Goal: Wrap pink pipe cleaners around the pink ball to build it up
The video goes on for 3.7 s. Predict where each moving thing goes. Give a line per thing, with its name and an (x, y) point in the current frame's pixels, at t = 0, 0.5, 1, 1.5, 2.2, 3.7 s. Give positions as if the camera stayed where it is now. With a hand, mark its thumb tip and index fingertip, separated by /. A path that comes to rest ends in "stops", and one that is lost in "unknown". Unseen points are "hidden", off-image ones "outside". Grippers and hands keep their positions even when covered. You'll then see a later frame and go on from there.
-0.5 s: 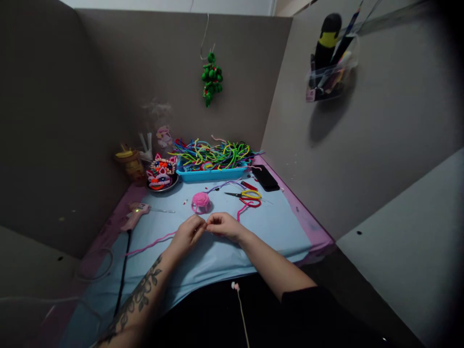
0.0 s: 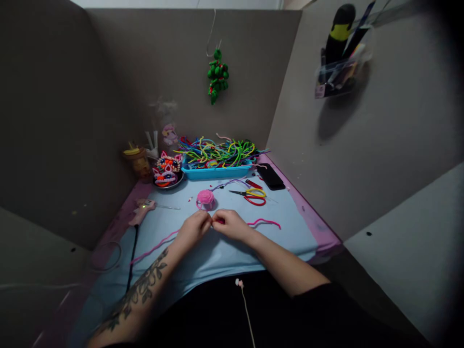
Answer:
pink pipe cleaner: (164, 242) (156, 265) (164, 228) (155, 242) (143, 271) (160, 234)
pink pipe cleaner: (255, 223) (245, 210) (246, 207) (247, 194) stops
left hand: (210, 222)/(209, 226) (209, 219)/(210, 217) (210, 223)/(212, 224) (211, 221)/(210, 229) (210, 220)/(208, 227) (208, 222)/(206, 229)

